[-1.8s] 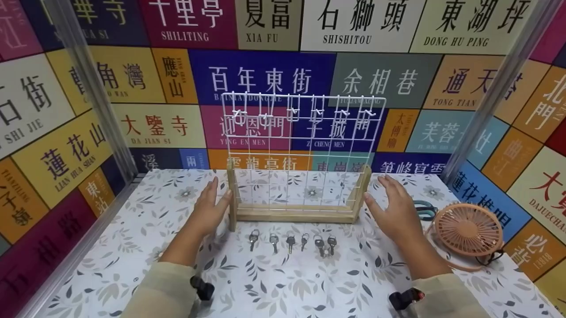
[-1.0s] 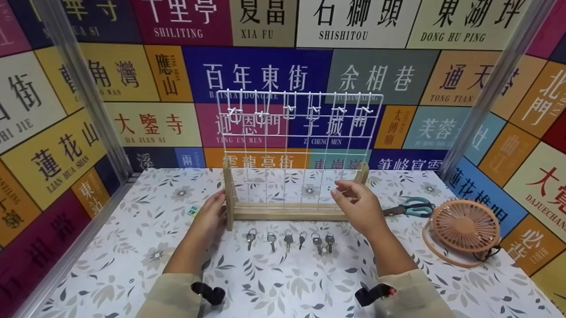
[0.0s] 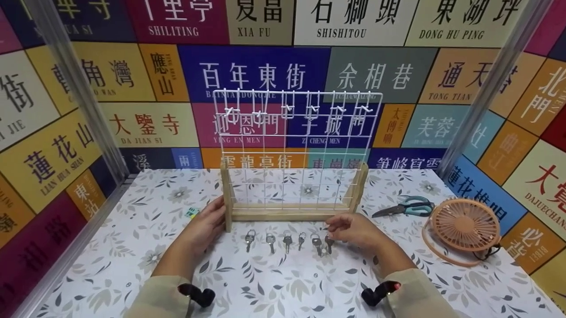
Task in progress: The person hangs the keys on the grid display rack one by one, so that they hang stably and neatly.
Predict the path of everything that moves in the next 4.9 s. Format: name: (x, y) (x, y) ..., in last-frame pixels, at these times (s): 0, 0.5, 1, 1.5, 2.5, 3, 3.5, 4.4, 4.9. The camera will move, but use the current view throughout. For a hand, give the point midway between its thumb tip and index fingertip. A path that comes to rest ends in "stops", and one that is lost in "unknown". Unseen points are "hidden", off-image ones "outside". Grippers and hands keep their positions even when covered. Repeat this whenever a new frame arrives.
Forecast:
dark metal key on ring: (329, 242) (329, 241) (328, 242) (329, 240) (280, 196) (249, 169) (231, 142) (231, 131) (233, 123)
right hand: (333, 226) (332, 230) (330, 230) (331, 225) (288, 184) (257, 152) (240, 125) (240, 117) (271, 157)

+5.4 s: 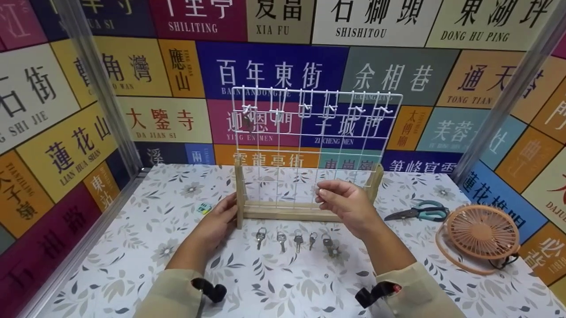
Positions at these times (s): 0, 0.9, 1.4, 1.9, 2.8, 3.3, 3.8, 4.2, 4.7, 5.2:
silver key on ring: (328, 244) (328, 244) (328, 245) (329, 245) (330, 238) (319, 226) (307, 193) (295, 161) (279, 135) (280, 127)
right hand: (324, 186) (331, 219) (330, 233) (331, 234) (331, 223) (324, 212) (313, 178) (302, 142) (288, 115) (291, 118)

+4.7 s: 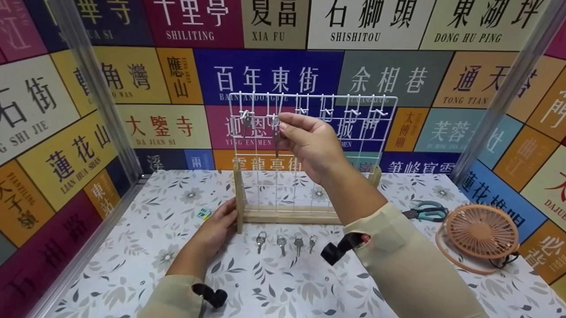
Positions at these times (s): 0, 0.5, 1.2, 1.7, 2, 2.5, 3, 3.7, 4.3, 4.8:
silver key on ring: (277, 140) (278, 131) (275, 127) stops
small dark key on ring: (311, 243) (311, 243) (311, 243) (311, 243) (311, 243) (311, 243) (312, 243) (313, 241) (311, 215) (313, 180)
right hand: (284, 119) (288, 123) (307, 168) (315, 196) (317, 207) (319, 223) (319, 231) (316, 230) (317, 203) (320, 166)

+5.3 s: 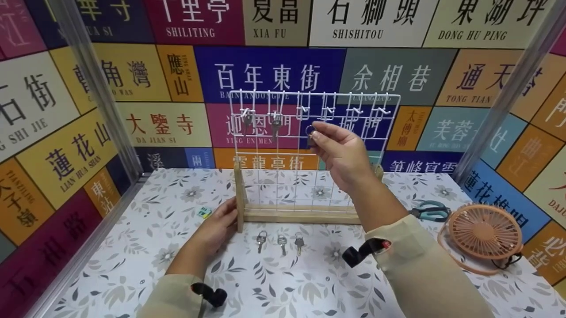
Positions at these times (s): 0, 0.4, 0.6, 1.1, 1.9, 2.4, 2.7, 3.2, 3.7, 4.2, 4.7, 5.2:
small dark key on ring: (310, 139) (305, 125) (305, 123) stops
broad-headed metal key on ring: (299, 244) (299, 244) (299, 244) (299, 244) (299, 244) (299, 244) (299, 244) (300, 244) (299, 245) (300, 243) (310, 206) (329, 166)
right hand: (319, 127) (315, 111) (314, 109) (319, 127) (312, 184) (307, 202) (305, 216) (303, 230) (304, 234) (306, 227) (316, 195) (340, 149)

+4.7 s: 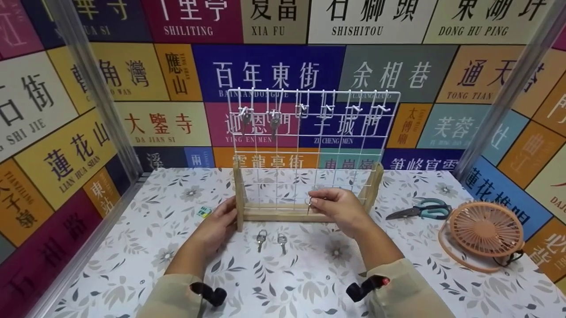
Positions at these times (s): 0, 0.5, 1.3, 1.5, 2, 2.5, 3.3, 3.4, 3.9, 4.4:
broad-headed metal key on ring: (310, 205) (329, 164) (331, 124) (331, 123) (329, 123) stops
right hand: (316, 194) (339, 147) (342, 109) (341, 107) (342, 114) (323, 163) (284, 202) (284, 207) (286, 226) (285, 233)

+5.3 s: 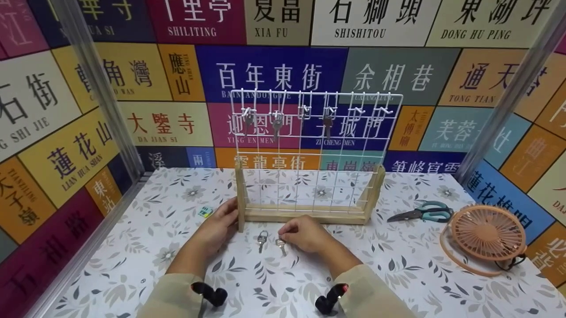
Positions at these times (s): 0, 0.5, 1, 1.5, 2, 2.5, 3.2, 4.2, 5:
silver key on ring: (281, 243) (287, 214) (322, 178) (355, 137) (361, 124) (355, 122) stops
right hand: (286, 231) (293, 198) (332, 162) (365, 121) (371, 108) (358, 130) (325, 168) (270, 218) (267, 231)

